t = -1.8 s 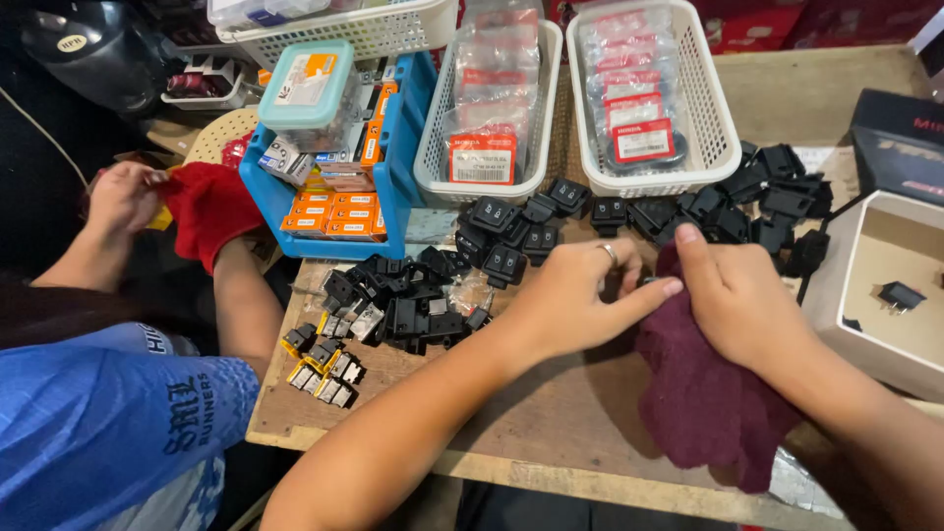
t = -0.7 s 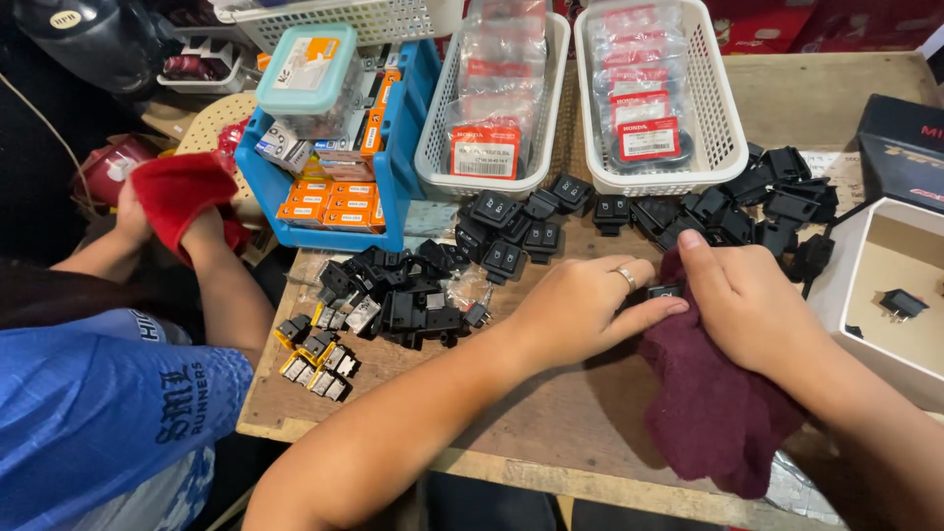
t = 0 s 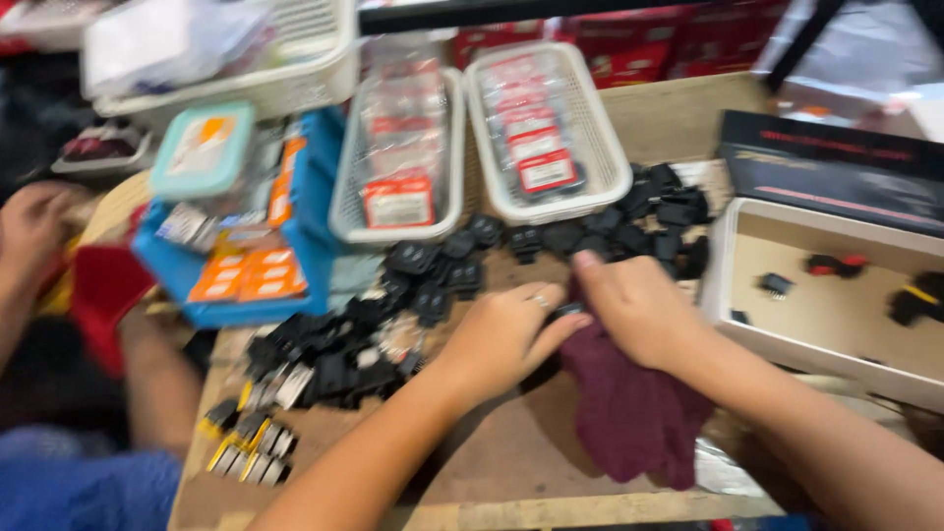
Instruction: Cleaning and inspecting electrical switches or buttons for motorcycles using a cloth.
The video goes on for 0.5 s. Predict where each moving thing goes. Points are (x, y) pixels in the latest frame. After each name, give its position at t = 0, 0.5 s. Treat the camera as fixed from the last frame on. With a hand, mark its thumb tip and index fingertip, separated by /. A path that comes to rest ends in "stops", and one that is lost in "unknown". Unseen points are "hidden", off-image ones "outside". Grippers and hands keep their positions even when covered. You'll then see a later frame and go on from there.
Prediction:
maroon cloth: (627, 401) (642, 380)
black plastic switch: (568, 308) (559, 275)
left hand: (579, 322)/(555, 318) (564, 277)/(543, 293)
right hand: (586, 262)/(603, 322) (616, 245)/(626, 179)

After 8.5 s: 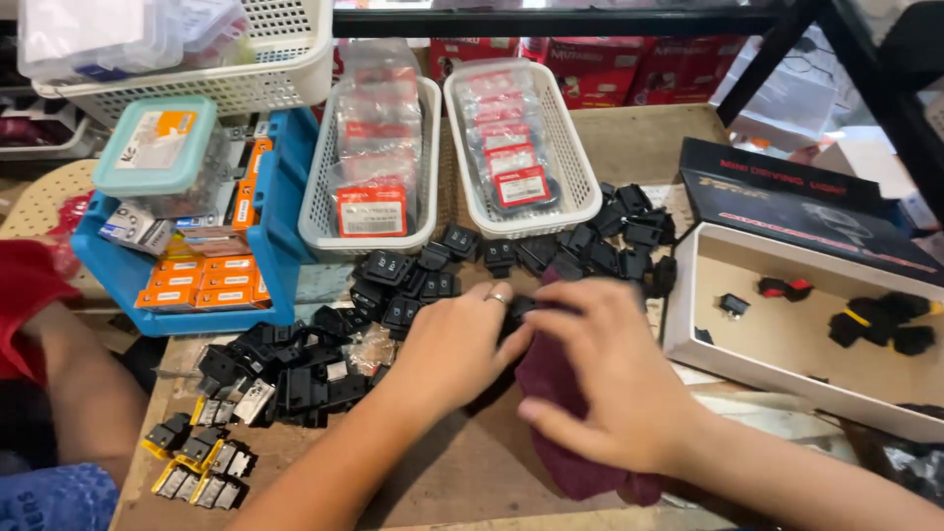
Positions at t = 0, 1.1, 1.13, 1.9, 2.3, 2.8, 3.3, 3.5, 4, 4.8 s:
maroon cloth: (563, 406) (593, 399) (596, 399) (599, 399) (596, 400) (596, 400) (596, 403) (598, 401) (600, 400) (602, 394)
black plastic switch: (521, 308) (559, 308) (560, 308) (559, 318) stops
left hand: (522, 328)/(499, 304) (550, 337)/(542, 295) (552, 338)/(543, 296) (554, 340)/(545, 305) (552, 338)/(545, 303) (549, 338)/(548, 301) (552, 340)/(550, 301) (552, 342)/(551, 302) (553, 337)/(548, 300) (549, 341)/(541, 304)
right hand: (535, 404)/(536, 318) (557, 368)/(572, 248) (557, 370)/(574, 248) (569, 369)/(560, 292) (567, 367)/(564, 293) (557, 365)/(561, 288) (556, 374)/(560, 288) (557, 370)/(561, 289) (567, 359)/(571, 292) (561, 363)/(561, 288)

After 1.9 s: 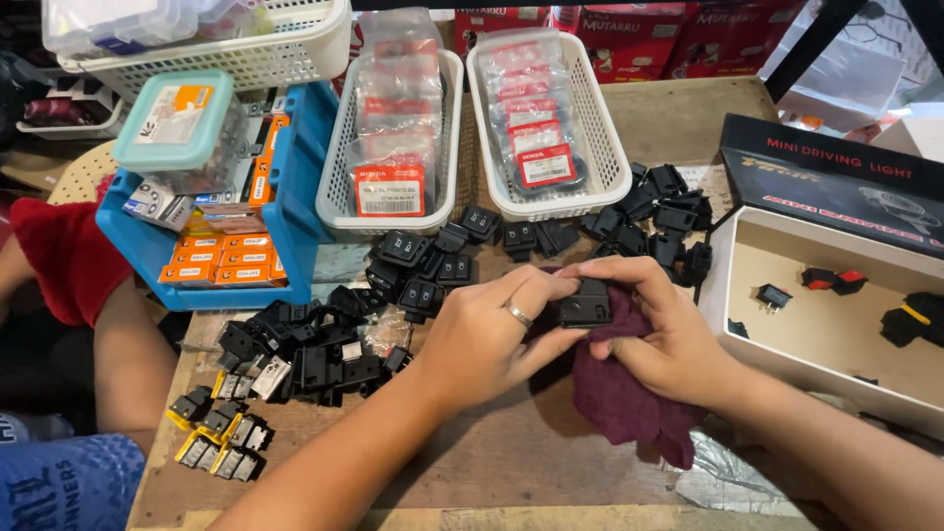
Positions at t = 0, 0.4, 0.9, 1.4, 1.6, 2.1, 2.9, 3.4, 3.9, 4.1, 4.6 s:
maroon cloth: (622, 389) (619, 390) (619, 391) (620, 394) (622, 391) (624, 390) (626, 384) (616, 393) (620, 392) (610, 396) (595, 390)
left hand: (578, 326)/(570, 290) (576, 325)/(570, 287) (573, 325)/(573, 286) (575, 326)/(575, 286) (576, 328)/(576, 287) (576, 323)/(573, 285) (573, 327)/(566, 289) (569, 329)/(558, 292) (565, 335)/(555, 292) (561, 334)/(553, 291) (560, 343)/(572, 283)
right hand: (593, 357)/(586, 278) (590, 355)/(591, 279) (580, 353)/(588, 273) (579, 362)/(586, 273) (580, 358)/(588, 275) (591, 347)/(598, 277) (584, 351)/(588, 273) (572, 363)/(581, 276) (588, 352)/(587, 280) (578, 353)/(585, 278) (567, 364)/(593, 290)

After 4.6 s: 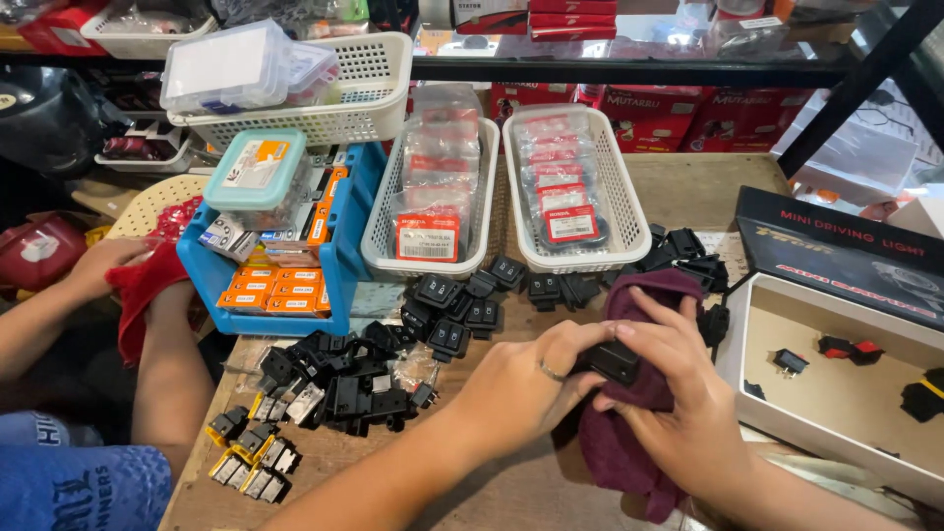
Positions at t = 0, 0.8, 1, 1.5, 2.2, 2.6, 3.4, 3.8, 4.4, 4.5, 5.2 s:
maroon cloth: (622, 428) (621, 434) (622, 436) (635, 431) (647, 439) stops
black plastic switch: (612, 360) (582, 355) (582, 354) (593, 327) (603, 344) (607, 342) (603, 344) (605, 344) (603, 345) (605, 344) (598, 343)
left hand: (589, 380)/(603, 324) (587, 373)/(582, 332) (586, 374)/(575, 324) (584, 348)/(586, 316) (594, 371)/(600, 332) (592, 351)/(601, 333) (595, 364)/(599, 331) (592, 362)/(601, 330) (590, 361)/(600, 331) stops
right hand: (596, 403)/(622, 332) (597, 390)/(578, 331) (595, 388)/(576, 324) (602, 380)/(611, 297) (598, 397)/(597, 317) (601, 395)/(597, 315) (597, 392)/(601, 320) (601, 387)/(606, 322) (607, 386)/(610, 325) (607, 387)/(611, 325) (606, 385)/(597, 320)

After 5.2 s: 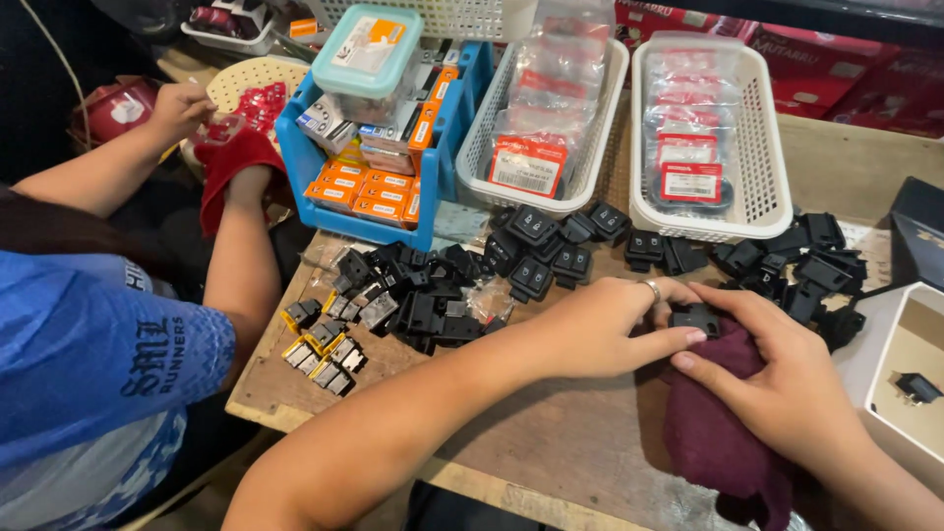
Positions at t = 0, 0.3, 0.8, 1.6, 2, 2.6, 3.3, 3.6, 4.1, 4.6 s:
maroon cloth: (720, 428) (721, 427) (717, 420) (763, 490) (760, 423) (725, 463) (749, 434) (742, 437) (737, 445) (740, 460)
black plastic switch: (693, 320) (696, 321) (700, 313) (705, 392) (728, 339) (703, 339) (738, 356) (742, 342) (729, 339) (683, 331)
left hand: (687, 340)/(692, 309) (689, 339)/(690, 307) (682, 334)/(698, 299) (700, 421)/(703, 367) (719, 376)/(717, 334) (693, 365)/(679, 341) (715, 365)/(715, 348) (724, 328)/(742, 328) (695, 351)/(731, 299) (696, 348)/(671, 326)
right hand: (689, 365)/(694, 295) (690, 368)/(698, 294) (682, 356)/(708, 286) (737, 396)/(734, 369) (805, 335)/(771, 344) (733, 389)/(715, 323) (779, 359)/(728, 331) (790, 363)/(718, 316) (710, 386)/(738, 315) (727, 374)/(766, 376)

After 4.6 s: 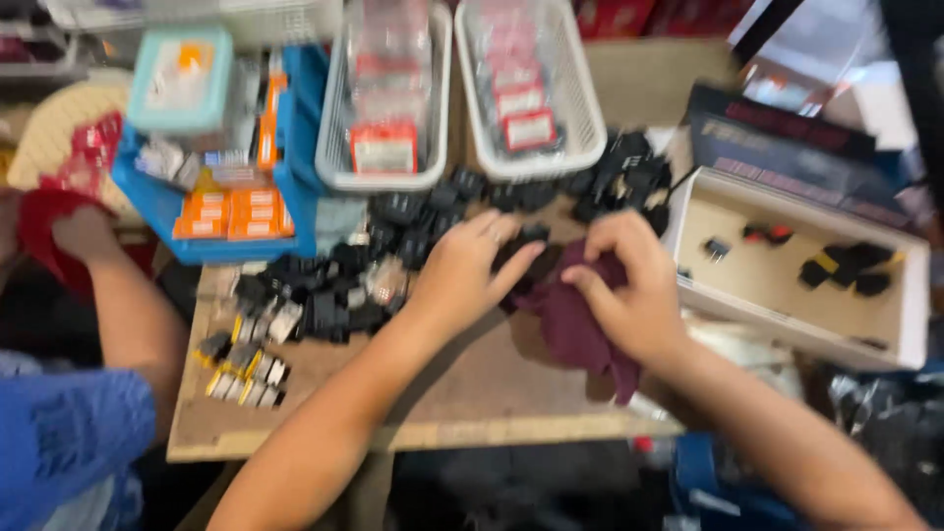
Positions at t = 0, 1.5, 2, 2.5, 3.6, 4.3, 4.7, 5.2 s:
maroon cloth: (578, 324) (572, 301) (568, 310) (566, 305) (591, 310) (590, 305) (584, 307) (575, 307)
black plastic switch: (527, 240) (539, 248) (541, 244) (540, 241) (544, 252) (546, 249) (546, 248) (542, 237)
left hand: (537, 251)/(518, 239) (543, 260)/(534, 273) (547, 249)/(535, 272) (541, 249)/(532, 273) (559, 260)/(531, 262) (555, 255)/(535, 266) (551, 257)/(535, 258) (542, 253)/(531, 265)
right hand: (557, 265)/(586, 258) (565, 264)/(560, 243) (563, 268)/(559, 249) (565, 264)/(558, 242) (563, 265)/(566, 245) (571, 252)/(570, 236) (565, 268)/(566, 236) (567, 262)/(565, 237)

